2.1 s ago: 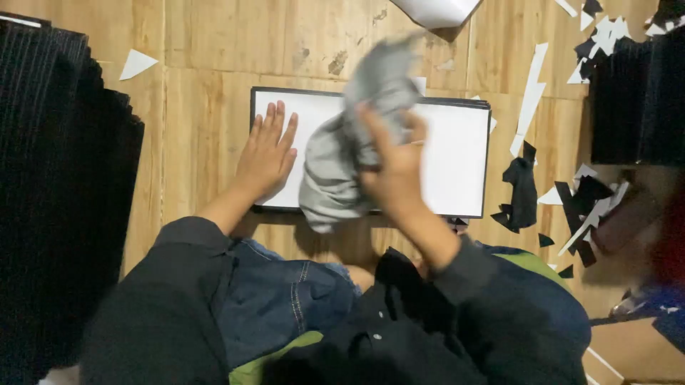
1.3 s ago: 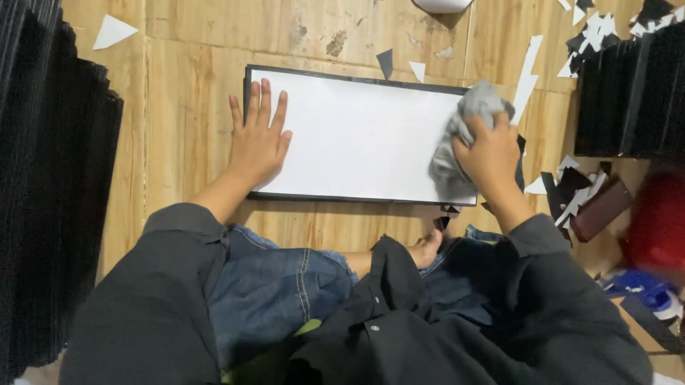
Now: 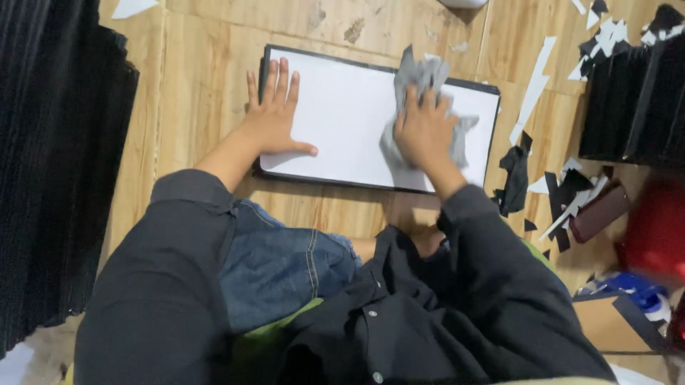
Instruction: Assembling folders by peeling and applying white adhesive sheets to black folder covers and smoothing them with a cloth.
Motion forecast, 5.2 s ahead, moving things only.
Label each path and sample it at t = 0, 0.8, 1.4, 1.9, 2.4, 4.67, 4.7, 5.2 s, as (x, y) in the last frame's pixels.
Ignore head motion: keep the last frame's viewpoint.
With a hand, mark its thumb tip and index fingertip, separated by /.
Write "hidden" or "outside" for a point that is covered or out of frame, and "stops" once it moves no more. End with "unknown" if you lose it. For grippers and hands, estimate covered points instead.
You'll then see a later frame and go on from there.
grey cloth: (424, 115) (401, 159) (388, 199) (363, 115) (370, 226) (563, 142) stops
left hand: (319, 154)/(295, 72) (320, 151)/(298, 68) (320, 150)/(297, 69) (318, 151)/(295, 68) (316, 152)/(306, 77) (299, 122)/(297, 77) (298, 122)/(297, 77) (300, 104)/(294, 51)
right hand: (400, 114)/(411, 86) (384, 158)/(390, 130) (375, 192)/(380, 162) (362, 74)/(369, 54) (353, 207)/(349, 193) unknown

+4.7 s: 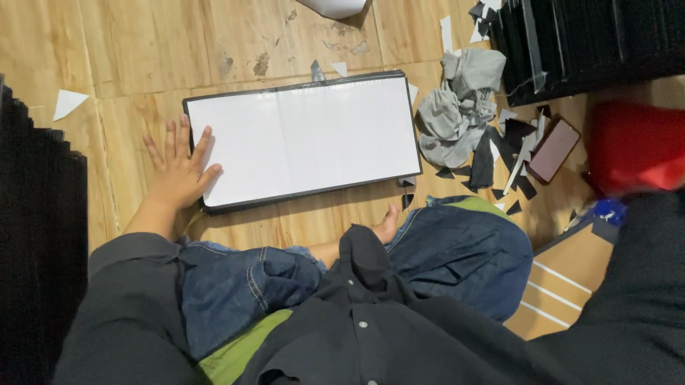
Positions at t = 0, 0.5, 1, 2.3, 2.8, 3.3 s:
black folder cover with brown inside: hidden hidden (500, 89) (301, 137) (303, 139) (303, 146)
left hand: (222, 165)/(210, 129) (215, 149)/(193, 109) (202, 163)/(231, 113) (201, 166)/(170, 140) (205, 161)/(176, 141) (232, 167)/(190, 136)

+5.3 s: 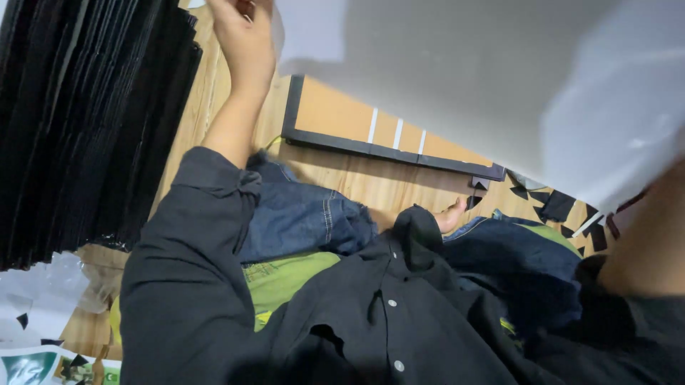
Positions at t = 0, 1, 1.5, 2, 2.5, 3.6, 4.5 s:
white adhesive sheet: (482, 75) (407, 103) (404, 98) (401, 102) (405, 98) stops
left hand: outside (289, 74)/(304, 40) (284, 72)/(301, 37) (288, 74)/(302, 44) (295, 69)/(307, 37) (294, 74)/(304, 41) (374, 76)/(375, 41)
right hand: outside (512, 104)/(510, 90) (504, 102)/(507, 89) (502, 108)/(506, 90) (507, 99)/(510, 83) (506, 105)/(508, 91) (392, 87)/(411, 57)

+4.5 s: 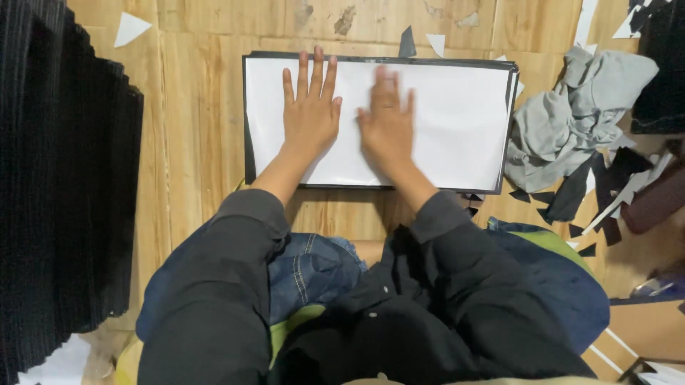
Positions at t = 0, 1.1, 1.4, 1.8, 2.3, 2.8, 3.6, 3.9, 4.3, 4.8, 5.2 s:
grey cloth: (573, 115) (643, 70) (354, 118) (465, 117) (478, 119) (441, 100) (408, 155) (406, 109) (404, 214) (362, 129) (371, 185)
white adhesive sheet: (375, 124) (326, 125) stops
left hand: (340, 97)/(334, 57) (337, 168)/(337, 97) (299, 144)/(291, 124) (298, 138)/(301, 99) (309, 163)/(291, 93) stops
right hand: (362, 108)/(379, 71) outside (297, 122)/(339, 51) (431, 118)/(443, 83) (484, 125)/(499, 81) (410, 107)/(405, 85) (378, 158)/(378, 121) (376, 99)/(385, 69) (373, 219)/(374, 189) (336, 106)/(353, 75) (343, 185)/(349, 156)

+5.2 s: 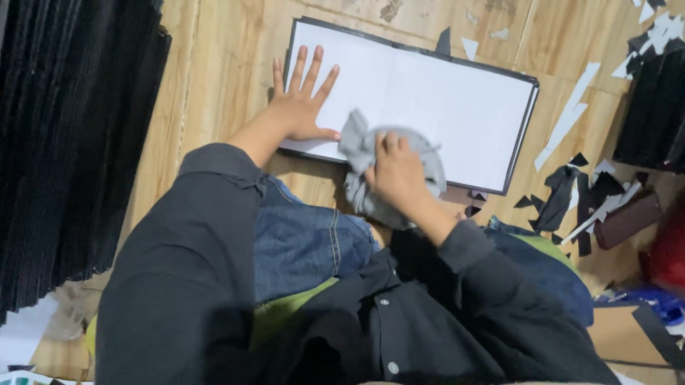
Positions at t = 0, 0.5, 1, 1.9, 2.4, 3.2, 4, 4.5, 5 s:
grey cloth: (391, 171) (394, 109) (492, 127) (338, 88) (455, 88) (495, 153) (582, 157) stops
left hand: (341, 138)/(337, 66) (341, 140)/(338, 65) (344, 135)/(336, 68) (289, 149)/(265, 49) (279, 152)/(295, 71) (282, 147)/(296, 78) (293, 115)/(277, 79) (322, 100)/(297, 68) (400, 85)/(460, 137)
right hand: (368, 165)/(379, 139) (404, 102)/(407, 50) (485, 125)/(503, 89) (297, 116)/(277, 83) (422, 89)/(435, 48) (469, 162)/(489, 128) outside unknown

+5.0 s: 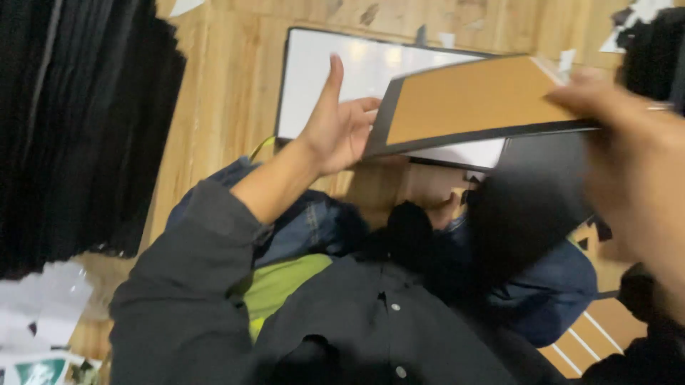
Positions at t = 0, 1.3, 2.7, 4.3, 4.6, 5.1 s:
black folder cover with brown inside: (508, 123) (424, 70) (424, 31) stops
white adhesive sheet: outside outside (463, 88) (430, 103) (423, 99) (417, 89)
left hand: (330, 49)/(406, 100) (323, 3)/outside (404, 167)/(393, 122) (304, 73)/(290, 59) (298, 83)/(322, 62) (295, 70)/(313, 38)
right hand: (574, 126)/(533, 100) (426, 119)/(437, 99) (555, 97)/(585, 89) (565, 112)/(571, 98) (541, 110)/(538, 99) (527, 93)/(528, 81)

